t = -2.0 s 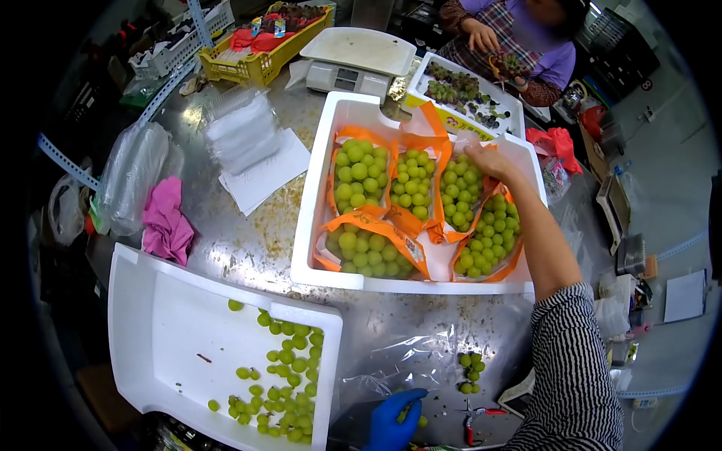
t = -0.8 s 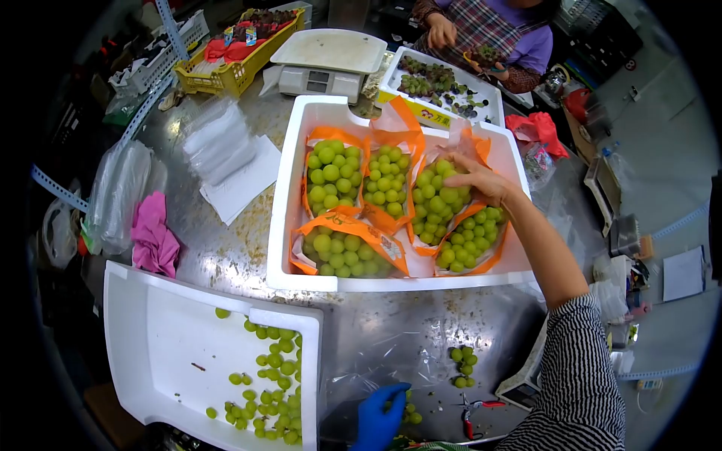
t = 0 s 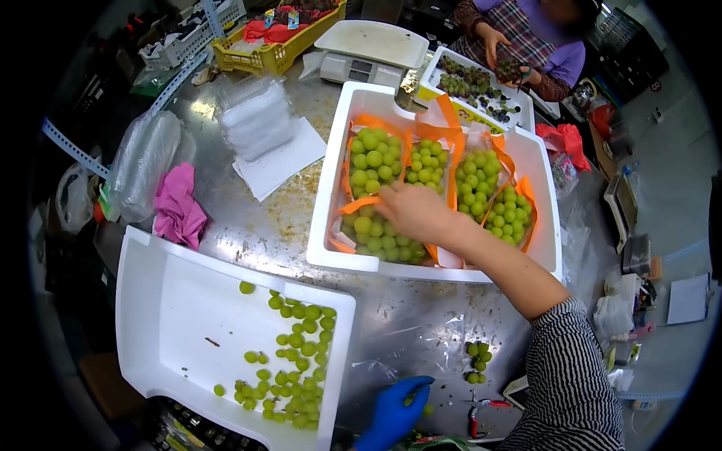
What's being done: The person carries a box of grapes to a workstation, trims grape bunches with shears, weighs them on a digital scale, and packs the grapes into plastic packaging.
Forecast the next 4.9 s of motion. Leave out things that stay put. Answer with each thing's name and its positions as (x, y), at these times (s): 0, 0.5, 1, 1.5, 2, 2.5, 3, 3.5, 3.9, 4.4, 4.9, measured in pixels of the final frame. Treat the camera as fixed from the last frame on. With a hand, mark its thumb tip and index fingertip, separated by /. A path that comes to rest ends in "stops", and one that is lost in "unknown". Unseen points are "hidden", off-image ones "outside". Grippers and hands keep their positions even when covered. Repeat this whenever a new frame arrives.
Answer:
large green grape bunch: (384, 238) (415, 243) (420, 241) (414, 241) (451, 245) (445, 386) (452, 381) (491, 390) (522, 410) (527, 438) (515, 440)
orange and clear grape wrapper: (363, 206) (377, 212) (395, 195) (409, 204) (452, 207) (436, 315) (410, 339) (381, 323) (394, 305) (406, 321) (406, 321)
left hand: (426, 390)/(428, 380) (369, 324)/(355, 283) (418, 209)/(399, 203) (402, 208)/(392, 205) (477, 209)/(460, 210) (471, 307)/(473, 306) (426, 311)/(440, 312) (370, 320)/(379, 306) (403, 353)/(414, 330) outside/(564, 434) (524, 437)/(533, 421)
right hand: (382, 212)/(391, 202) (451, 202)/(449, 200) (451, 184)/(448, 187) (445, 234)/(454, 231) (477, 236)/(473, 224) (480, 329)/(452, 329) (481, 363)/(463, 359) (528, 394)/(503, 372) (539, 420)/(526, 397) (555, 435)/(547, 429) outside

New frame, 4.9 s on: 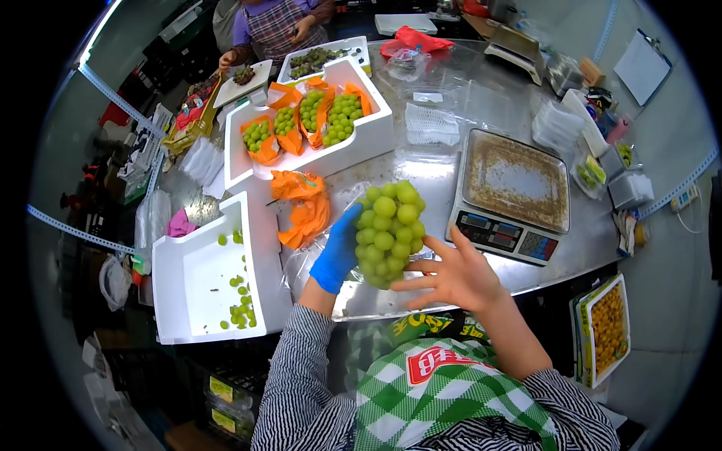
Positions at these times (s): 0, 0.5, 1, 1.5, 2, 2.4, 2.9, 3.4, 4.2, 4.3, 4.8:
large green grape bunch: (389, 232) (397, 231) (454, 248) (474, 213) (510, 201) (546, 194) (537, 189) (523, 191) (501, 212) (493, 219) (404, 256)
single green grape: hidden hidden hidden hidden hidden hidden hidden (510, 154) (418, 156) (325, 185) hidden
left hand: (356, 207)/(385, 202) (378, 220)/(403, 212) (426, 229)/(452, 224) (443, 221)/(453, 238) (525, 165)/(519, 146) (553, 182)/(553, 157) (536, 176)/(539, 154) (525, 159)/(518, 151) (407, 150)/(408, 158) (327, 185)/(324, 187) (397, 271)/(360, 235)
right hand: (453, 226)/(410, 238) (487, 223)/(472, 219) (464, 204)/(438, 182) (494, 196)/(469, 195) (529, 192)/(505, 187) (547, 194)/(526, 184) (541, 189)/(519, 182) (535, 183)/(514, 184) (523, 197)/(496, 192) (513, 202)/(486, 197) (435, 241)/(411, 242)

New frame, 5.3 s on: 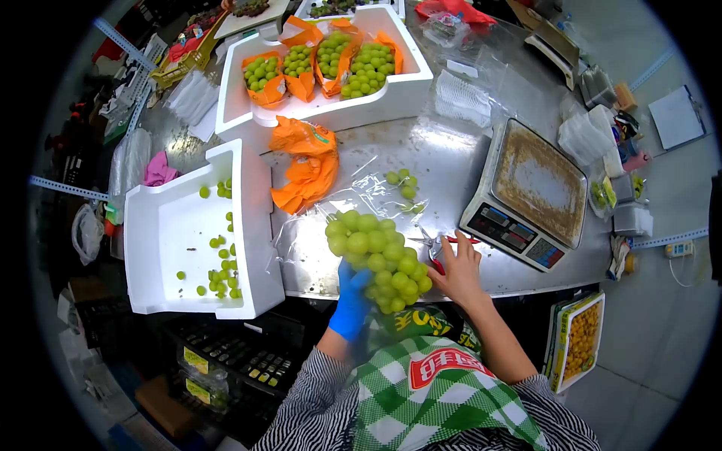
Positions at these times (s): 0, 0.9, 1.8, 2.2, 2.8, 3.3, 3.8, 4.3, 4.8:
large green grape bunch: (377, 258) (361, 246) (408, 293) (412, 296) (403, 291) (401, 300) (392, 306) (392, 287) (464, 249)
red-handled shears: (438, 247) (465, 254) (473, 290) (471, 295) (458, 290) (447, 301) (443, 312) (502, 256) (551, 250)
left hand: (365, 269)/(369, 240) (331, 243)/(355, 229) (418, 312)/(413, 265) (419, 320)/(412, 269) (405, 316)/(398, 262) (400, 328)/(394, 273) (394, 331)/(393, 280) (375, 262)/(401, 261) (470, 220)/(495, 222)
right hand: (427, 269)/(445, 241) (464, 254)/(455, 247) (512, 300)/(479, 265) (509, 310)/(476, 272) (487, 298)/(474, 273) (480, 314)/(460, 286) (469, 335)/(467, 308) (507, 285)/(494, 248) (564, 265)/(556, 239)

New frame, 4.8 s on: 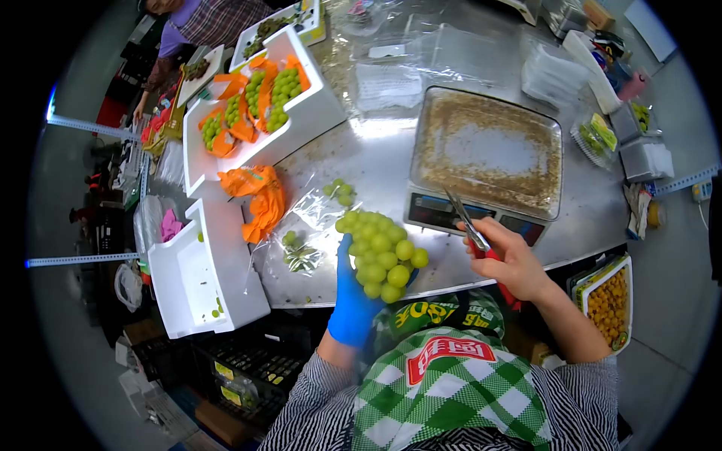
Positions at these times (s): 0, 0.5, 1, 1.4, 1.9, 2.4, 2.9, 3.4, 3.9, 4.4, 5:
large green grape bunch: (380, 253) (458, 172) (467, 157) (469, 163) (473, 158) (475, 159) (475, 159) (475, 159) (475, 159) (488, 164) (472, 149)
red-handled shears: (478, 240) (526, 183) (526, 168) (529, 167) (537, 174) (565, 192) (486, 320) (459, 358) (516, 313) (550, 194) (582, 107)
left hand: (348, 231)/(383, 225) (435, 155)/(455, 147) (459, 154)/(459, 150) (486, 182)/(468, 167) (504, 162)/(489, 163) (491, 163)/(482, 166) (364, 296)/(353, 272) (375, 297)/(368, 294) (449, 213)/(448, 137) (481, 175)/(501, 123) (484, 147)/(484, 117)
right hand: (472, 266)/(463, 230) (511, 196)/(513, 154) (516, 169)/(512, 144) (521, 165)/(518, 149) (526, 173)/(528, 152) (564, 189)/(553, 173) (494, 311)/(481, 302) (442, 374)/(439, 348) (510, 314)/(495, 309) (548, 187)/(529, 184) (593, 114)/(559, 111)

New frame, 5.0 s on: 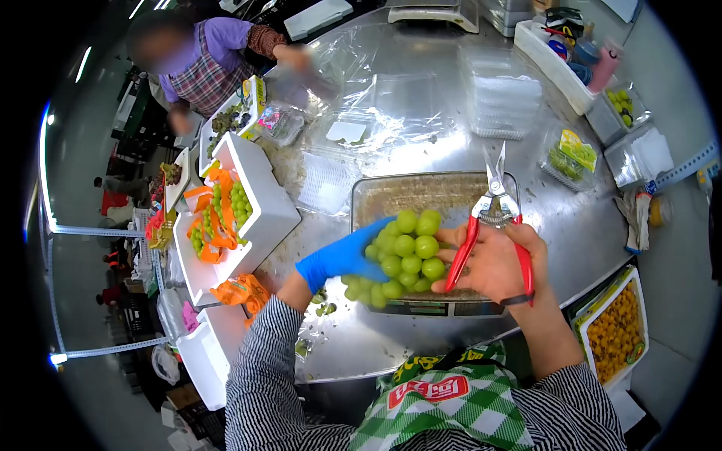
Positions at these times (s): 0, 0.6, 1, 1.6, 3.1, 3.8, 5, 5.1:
large green grape bunch: (399, 256) (337, 331) (332, 352) (345, 350) (371, 339) (352, 351) (338, 346) (341, 346)
red-handled shears: (494, 218) (445, 336) (397, 347) (400, 341) (435, 341) (421, 361) (399, 352) (401, 351)
left hand: (388, 281)/(402, 222) (291, 330)/(321, 299) (289, 360)/(309, 324) (306, 345)/(333, 319) (313, 305)/(347, 296) (313, 351)/(338, 321) (319, 343)/(341, 318) (320, 342)/(342, 318)
right hand: (513, 225)/(458, 235) (444, 364)/(425, 304) (439, 367)/(407, 314) (447, 360)/(417, 308) (463, 375)/(459, 331) (474, 378)/(457, 339) (463, 361)/(441, 315) (461, 359)/(440, 314)

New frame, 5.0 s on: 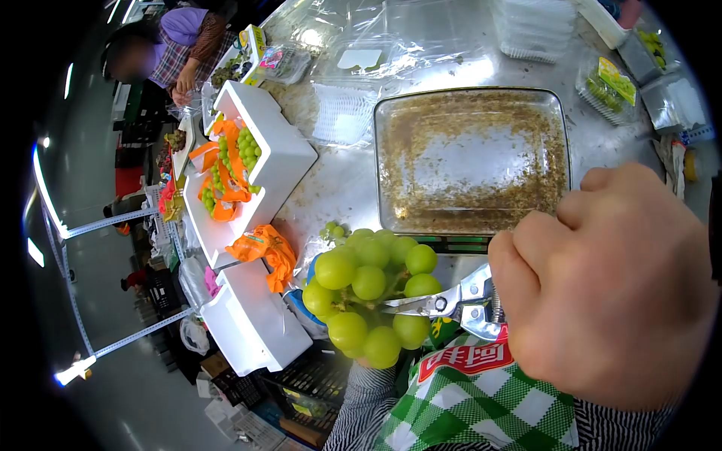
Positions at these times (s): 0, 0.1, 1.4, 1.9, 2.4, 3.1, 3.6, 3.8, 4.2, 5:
large green grape bunch: (370, 295) (374, 295) (359, 272) (356, 264) (348, 255) (357, 254) (356, 241) (359, 227) (400, 209) (438, 166)
red-handled shears: (466, 302) (470, 301) (434, 259) (415, 227) (410, 230) (419, 223) (411, 210) (411, 195) (497, 168) (473, 117)
left hand: (348, 294)/(373, 261) (348, 293)/(373, 260) (332, 263)/(361, 233) (330, 252)/(360, 224) (324, 245)/(356, 219) (319, 241)/(353, 213) (315, 234)/(351, 207) (315, 226)/(352, 200) (331, 181)/(386, 167) (446, 220)/(395, 125)
right hand: (552, 311)/(526, 243) (550, 309)/(525, 242) (514, 272)/(489, 216) (468, 235)/(435, 164) (482, 241)/(462, 189) (471, 220)/(453, 172) (471, 209)/(455, 169) (473, 200)/(455, 164) (548, 176)/(521, 131) (468, 143)/(455, 134)

